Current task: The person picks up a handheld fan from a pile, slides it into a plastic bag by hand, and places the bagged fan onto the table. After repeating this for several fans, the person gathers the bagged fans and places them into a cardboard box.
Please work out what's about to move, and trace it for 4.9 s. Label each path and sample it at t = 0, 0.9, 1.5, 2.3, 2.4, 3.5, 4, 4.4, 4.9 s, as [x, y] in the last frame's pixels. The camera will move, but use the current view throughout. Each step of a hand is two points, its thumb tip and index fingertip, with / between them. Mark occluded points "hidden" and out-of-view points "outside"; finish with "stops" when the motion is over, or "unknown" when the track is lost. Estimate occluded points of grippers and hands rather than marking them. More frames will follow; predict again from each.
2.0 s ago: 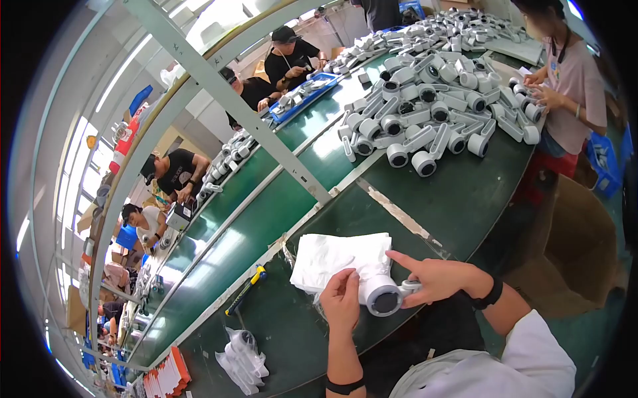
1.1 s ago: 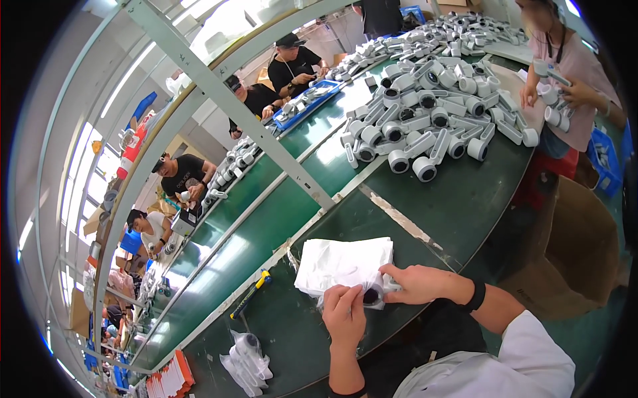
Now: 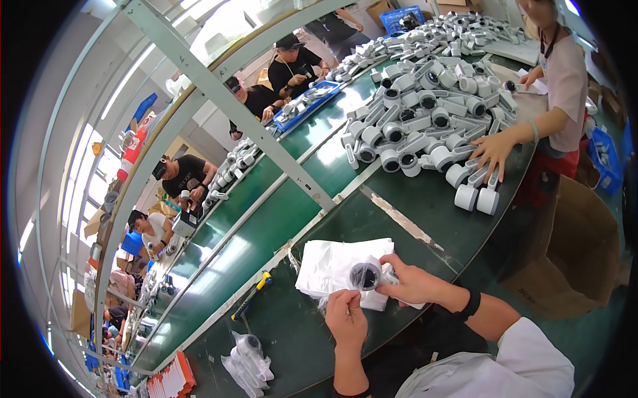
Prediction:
white handheld fan: [373, 278] [371, 289] [381, 283] [374, 316] [374, 317] [364, 300] [352, 288] [343, 299] [345, 283]
clear plastic bag: [351, 278] [350, 282] [348, 281] [360, 283] [360, 285] [349, 291] [341, 289] [325, 300] [345, 287]
left hand: [357, 293]/[354, 293] [344, 289]/[338, 285] [352, 288]/[346, 286] [351, 284]/[350, 286] [353, 285]/[351, 285] [337, 294]/[340, 287] [375, 297]/[363, 291] [363, 298]/[357, 293] [368, 315]/[355, 304]
right hand: [378, 290]/[382, 265] [381, 299]/[370, 266] [386, 291]/[374, 285] [393, 320]/[369, 293] [393, 321]/[369, 295] [379, 310]/[370, 277] [371, 295]/[368, 258] [369, 301]/[361, 262] [360, 289]/[357, 259]

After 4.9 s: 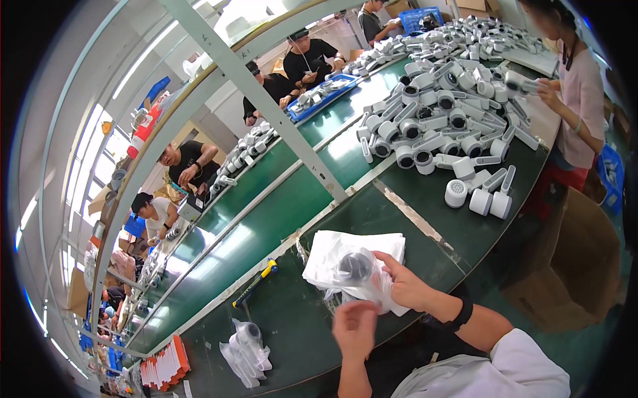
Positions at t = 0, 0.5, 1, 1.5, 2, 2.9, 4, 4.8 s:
white handheld fan: [361, 274] [320, 310] [232, 348] [226, 369] [230, 363] stops
clear plastic bag: [361, 278] [317, 301] [235, 350] [226, 369] [230, 363] stops
white handheld fan: [502, 200] [502, 200] [502, 200] [502, 200] [502, 200] [505, 206] [446, 253] [386, 252]
left hand: [375, 310]/[362, 298] [319, 303]/[325, 289] [269, 356]/[246, 351] [245, 380]/[232, 376] [275, 362]/[264, 359] [308, 345]/[305, 342] [372, 272]/[370, 267] [364, 271]/[363, 267]
right hand: [369, 282]/[367, 253] [369, 289]/[365, 281] [382, 319]/[383, 318] [385, 320]/[387, 318] [381, 326]/[383, 323] [514, 200]/[509, 194] [437, 269]/[433, 263] [380, 277]/[382, 257]

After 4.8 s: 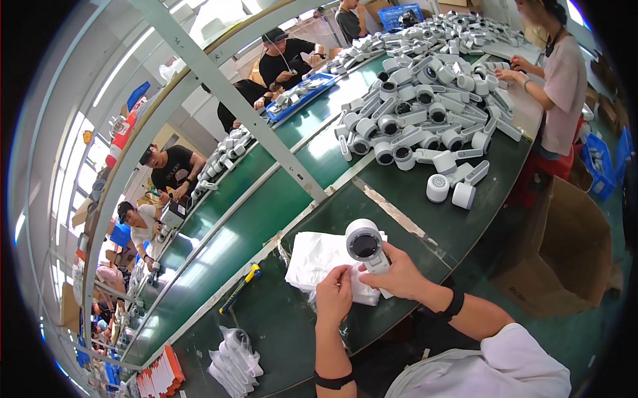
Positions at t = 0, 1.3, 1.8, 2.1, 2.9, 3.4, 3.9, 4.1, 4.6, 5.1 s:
white handheld fan: [369, 251] [374, 240] [375, 241] [372, 242] [364, 243] [377, 244] [383, 298] [377, 295] [366, 280] [377, 258]
clear plastic bag: [341, 267] [339, 267] [341, 269] [339, 269] [341, 271] [342, 270] [360, 272] [359, 275] [352, 278] [364, 247]
left hand: [347, 271]/[347, 267] [351, 272]/[350, 268] [352, 276]/[349, 269] [352, 276]/[351, 272] [350, 279]/[348, 271] [331, 276]/[330, 270] [349, 273]/[346, 267] [347, 277]/[346, 271] [365, 284]/[369, 277] [355, 286]/[355, 279]
right hand: [364, 276]/[365, 256] [367, 266]/[374, 246] [367, 269]/[369, 249] [363, 271]/[364, 253] [363, 267]/[371, 244] [375, 265]/[386, 244] [399, 307]/[390, 259] [390, 303]/[375, 264] [382, 290]/[376, 257] [373, 273]/[372, 250]

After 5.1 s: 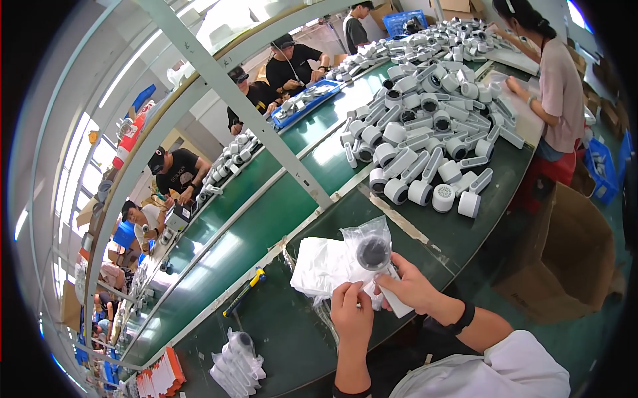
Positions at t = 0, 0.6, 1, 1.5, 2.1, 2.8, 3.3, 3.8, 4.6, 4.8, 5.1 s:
white handheld fan: [380, 265] [365, 266] [346, 293] [327, 305] [301, 321] [290, 317] [221, 374] [221, 392] [218, 383] stops
clear plastic bag: [368, 254] [366, 264] [346, 292] [323, 302] [296, 321] [284, 317] [221, 374] [221, 392] [218, 383] stops
left hand: [358, 292]/[359, 284] [377, 316]/[376, 312] [355, 298]/[361, 287] [327, 309]/[339, 300] [310, 321]/[303, 308] [296, 324]/[293, 311] [239, 387]/[234, 388] outside [247, 383]/[236, 382] stops
right hand: [376, 279]/[376, 256] [374, 276]/[379, 265] [359, 298]/[358, 290] [375, 299]/[373, 296] [336, 324]/[339, 311] [342, 326]/[340, 326] [368, 339]/[367, 336] [375, 331]/[375, 329] stops

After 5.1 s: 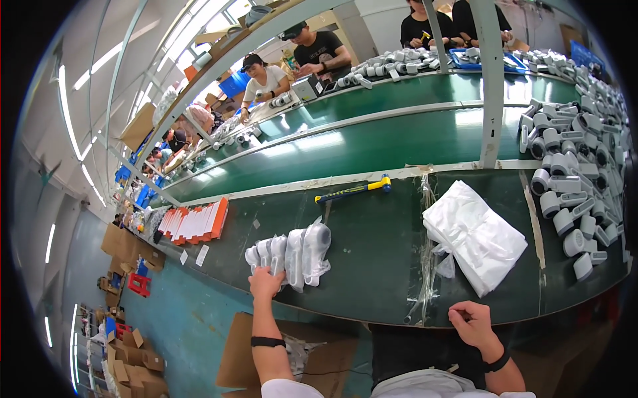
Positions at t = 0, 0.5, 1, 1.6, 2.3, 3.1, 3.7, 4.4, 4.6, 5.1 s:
white handheld fan: [265, 254] [267, 255] [234, 273] [272, 371] [279, 348] hidden hidden hidden hidden hidden
clear plastic bag: [265, 254] [267, 255] [234, 273] [272, 371] [279, 348] hidden hidden hidden hidden hidden
white handheld fan: [253, 258] [252, 258] [224, 280] [265, 371] [281, 358] hidden hidden hidden hidden hidden
clear plastic bag: [253, 258] [252, 258] [224, 280] [265, 371] [281, 358] hidden hidden hidden hidden hidden
bagged white fan: [279, 255] [280, 255] [246, 270] [280, 371] [283, 345] hidden hidden hidden hidden hidden
pair of bagged fans: [308, 255] [308, 255] [308, 255] [308, 255] [308, 255] [308, 255] [308, 255] [310, 248] [310, 252] [247, 323]
left hand: [283, 274]/[271, 271] [281, 274]/[268, 272] [254, 288]/[242, 292] [274, 364]/[267, 361] [294, 354]/[285, 359] [327, 361]/[320, 364] [328, 358]/[326, 360] [322, 268]/[305, 262] [321, 274]/[304, 273] [264, 340]/[257, 342]
right hand: [450, 312]/[451, 311] [447, 316]/[448, 313] [450, 314]/[451, 311] [446, 319]/[448, 316] [407, 319]/[408, 316] [415, 318]/[419, 316] [408, 318]/[412, 315] [390, 323]/[397, 321] [390, 323]/[398, 323] [397, 323]/[399, 317]

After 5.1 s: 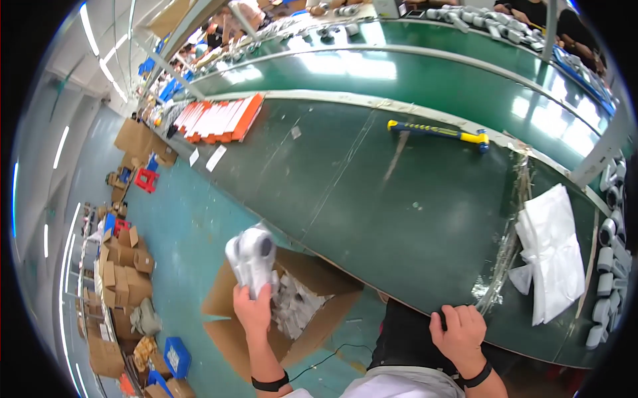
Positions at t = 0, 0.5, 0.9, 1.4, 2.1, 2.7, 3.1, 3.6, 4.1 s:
white handheld fan: hidden hidden hidden hidden [587, 333] [579, 349] [575, 321] [583, 283] [582, 286]
clear plastic bag: hidden hidden hidden hidden [548, 252] [548, 252] [549, 252] [552, 263] [553, 268]
pair of bagged fans: [252, 259] [285, 294] hidden hidden hidden hidden hidden hidden hidden
left hand: [269, 285]/[258, 285] [292, 299]/[287, 303] [291, 283]/[292, 278] [257, 242]/[260, 242] [431, 249]/[426, 235] [541, 303]/[545, 293] [547, 288]/[547, 280] [550, 292]/[549, 287] [545, 294]/[547, 289]
right hand: [439, 316]/[447, 312] [449, 322]/[456, 317] [442, 324]/[452, 323] [430, 332]/[437, 329] unknown

